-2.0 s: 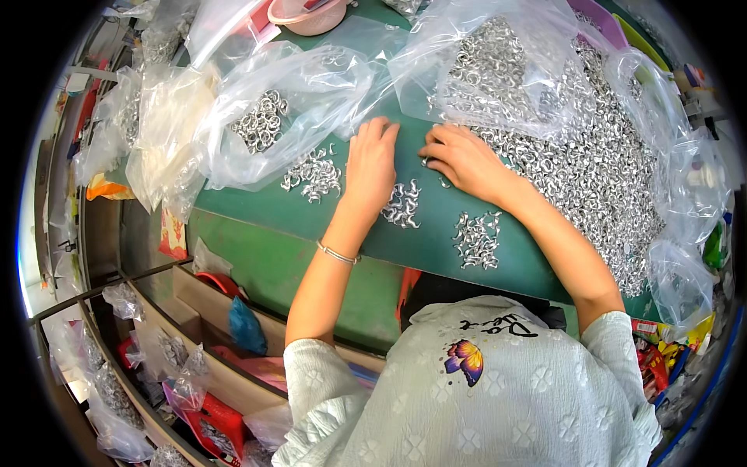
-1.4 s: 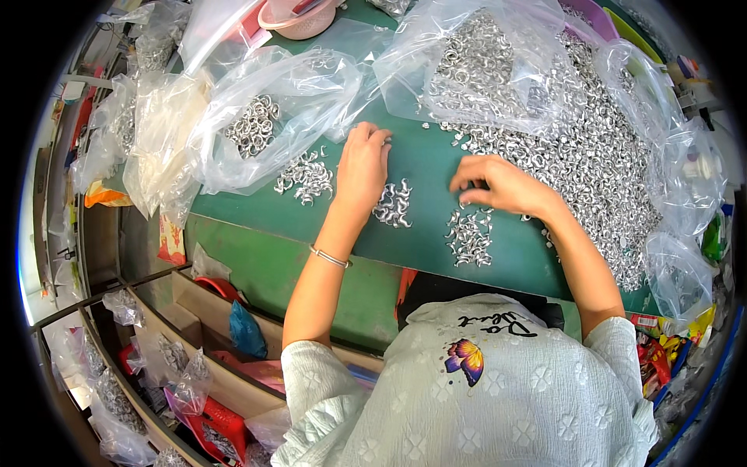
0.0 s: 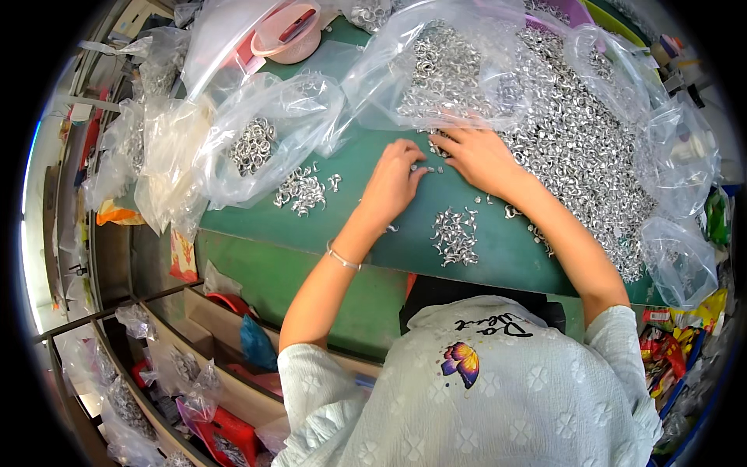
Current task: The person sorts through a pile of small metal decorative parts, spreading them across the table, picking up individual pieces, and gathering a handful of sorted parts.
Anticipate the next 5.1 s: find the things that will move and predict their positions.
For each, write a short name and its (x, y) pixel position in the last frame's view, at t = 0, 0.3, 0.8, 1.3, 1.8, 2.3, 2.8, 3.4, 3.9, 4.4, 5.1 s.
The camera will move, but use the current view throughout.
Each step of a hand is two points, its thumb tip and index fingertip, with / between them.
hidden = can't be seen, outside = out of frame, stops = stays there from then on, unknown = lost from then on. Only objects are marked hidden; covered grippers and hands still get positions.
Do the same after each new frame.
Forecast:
left hand: (423, 173)/(422, 151) (438, 177)/(440, 159) (423, 174)/(422, 156) (418, 163)/(427, 146) (411, 155)/(419, 145) (417, 151)/(414, 136) (426, 166)/(432, 153) (426, 179)/(420, 156) (413, 180)/(409, 161) (420, 180)/(415, 156) (408, 174)/(411, 158)
right hand: (447, 157)/(436, 137) (450, 150)/(438, 136) (469, 154)/(459, 139) (469, 147)/(462, 130) (443, 154)/(436, 141) (458, 171)/(456, 162) (463, 132)/(459, 119) (443, 148)/(434, 142) (441, 170)/(440, 162) (444, 165)/(438, 152) (447, 177)/(437, 164)

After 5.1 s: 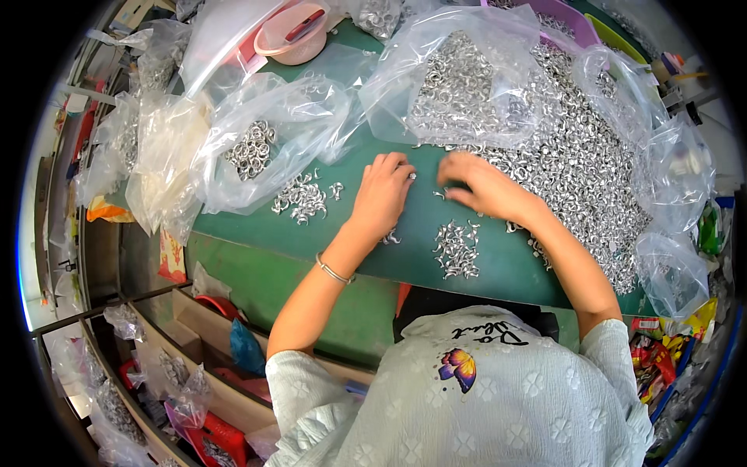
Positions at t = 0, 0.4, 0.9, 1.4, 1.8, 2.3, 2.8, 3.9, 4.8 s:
left hand: (410, 184)/(414, 168) (406, 177)/(409, 159) (415, 170)/(415, 155) (405, 174)/(407, 164) (410, 173)/(413, 161) (402, 175)/(403, 161) (395, 178)/(399, 170) (383, 180)/(388, 166) (421, 158)/(424, 134)
right hand: (449, 189)/(440, 176) (443, 168)/(430, 148) (438, 157)/(428, 141) (452, 173)/(451, 164) (467, 171)/(458, 163) (431, 163)/(432, 154) (437, 166)/(421, 148) (456, 160)/(450, 146) (438, 141)/(447, 122)

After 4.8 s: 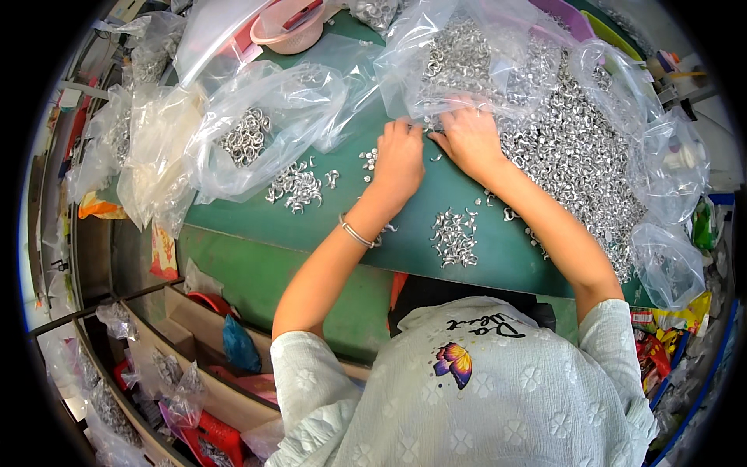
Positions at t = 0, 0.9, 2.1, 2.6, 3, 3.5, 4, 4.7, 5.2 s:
clear plastic bag of silver parts: (460, 60) (471, 44) (474, 52) (466, 58) (469, 59) (469, 59) (476, 52) (472, 60) (472, 60)
few silver metal rings: hidden hidden (463, 119) (408, 126) (402, 130) (399, 126) hidden hidden hidden
left hand: (416, 147)/(420, 123) (435, 111)/(433, 96) (438, 120)/(444, 119) (411, 105)/(422, 106) (408, 116)/(412, 106) (413, 128)/(415, 114) (427, 116)/(425, 112) (447, 137)/(446, 140) (452, 137)/(452, 136)
right hand: (434, 130)/(443, 111) (470, 85)/(458, 73) (465, 115)/(458, 107) (441, 119)/(425, 95) (471, 140)/(453, 113) (476, 154)/(462, 139) (494, 119)/(484, 96) (495, 133)/(492, 126) (486, 150)/(493, 143)

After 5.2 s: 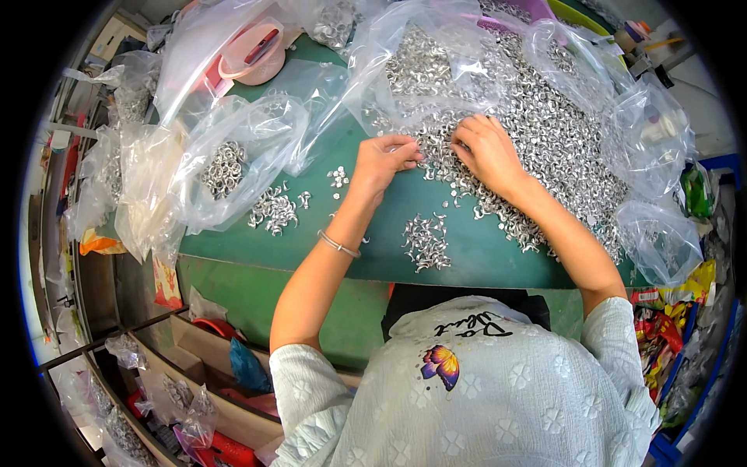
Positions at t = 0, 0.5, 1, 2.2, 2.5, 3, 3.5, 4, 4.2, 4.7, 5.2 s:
few silver metal rings: hidden (420, 173) hidden (405, 178) (419, 177) (427, 174) (464, 185) (504, 197) (562, 176) (607, 80) hidden
left hand: (415, 145)/(417, 143) (421, 145)/(438, 159) (378, 117)/(378, 111) (415, 159)/(417, 154) (425, 159)/(430, 154) (437, 158)/(436, 151) (415, 150)/(417, 150) (515, 204)/(510, 167) (515, 194)/(519, 155) (456, 186)/(460, 164) (447, 187)/(454, 171)
right hand: (451, 152)/(456, 144) (437, 143)/(428, 135) (411, 78)/(409, 70) (446, 114)/(450, 113) (455, 130)/(457, 126) (463, 142)/(461, 145) (466, 140)/(465, 136) (498, 180)/(478, 175) (568, 162)/(565, 152) (618, 75)/(610, 67) (614, 76)/(608, 73)

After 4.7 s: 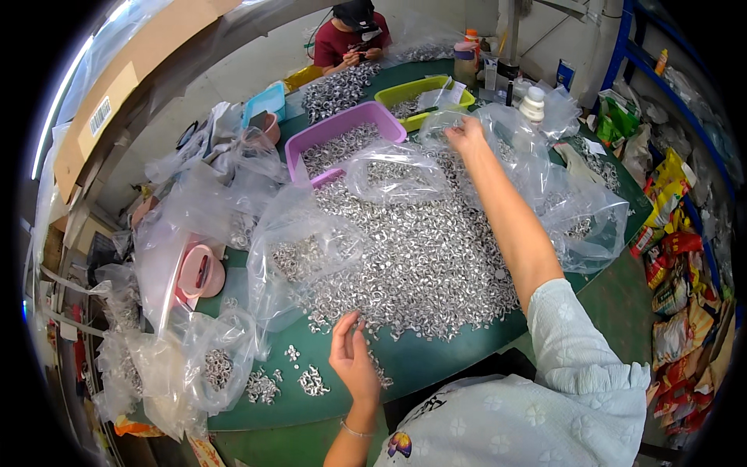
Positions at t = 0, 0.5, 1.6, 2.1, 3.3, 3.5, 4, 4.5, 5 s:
silver metal ring: hidden hidden hidden hidden (399, 283) (384, 307) (377, 320) hidden hidden
left hand: (358, 331)/(352, 314) (359, 330)/(358, 317) (328, 314)/(322, 305) (332, 312)/(328, 311) (331, 308)/(331, 310) (353, 318)/(357, 316) (379, 327)/(377, 323) (262, 352)/(264, 350) (284, 374)/(278, 369)
right hand: (462, 115)/(453, 114) (459, 120)/(455, 120) (382, 271)/(374, 268) (391, 290)/(385, 288) (396, 282)/(395, 283) (381, 308)/(378, 307) (378, 320)/(377, 316) (376, 331)/(368, 327) (389, 340)/(377, 336)

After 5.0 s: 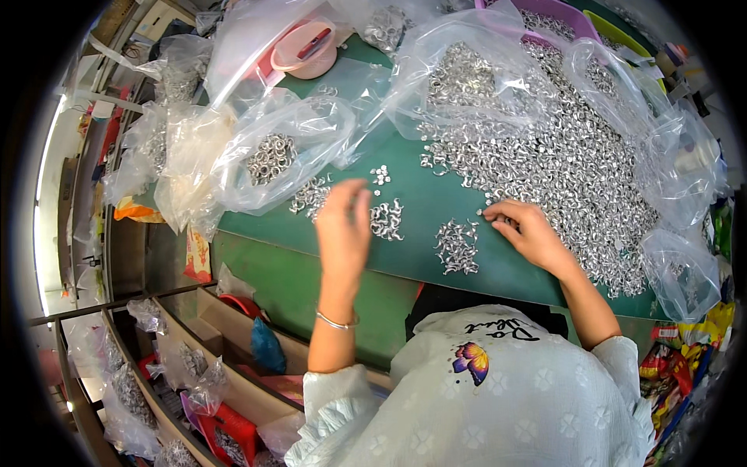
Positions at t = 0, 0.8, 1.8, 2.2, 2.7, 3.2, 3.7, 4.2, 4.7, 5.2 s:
small bunch of curved silver metal parts: (456, 246) (463, 248) (458, 248) (458, 248) (458, 248) (457, 249) (455, 259) (453, 274) (448, 303) (452, 302)
left hand: (365, 194)/(361, 183) (468, 245)/(470, 223) (436, 184)/(436, 154) (454, 209)/(454, 187) (440, 212)/(443, 189) (435, 291)/(446, 285) (446, 259)/(487, 284) (439, 253)/(485, 272) (440, 263)/(469, 268) (452, 265)/(481, 274)
right hand: (497, 224)/(488, 213) (514, 223)/(508, 211) (509, 181)/(508, 174) (501, 191)/(498, 177) (516, 181)/(512, 166) (466, 248)/(453, 215) (449, 273)/(433, 250) (455, 296)/(436, 274) (455, 321)/(434, 305) (458, 305)/(440, 290)

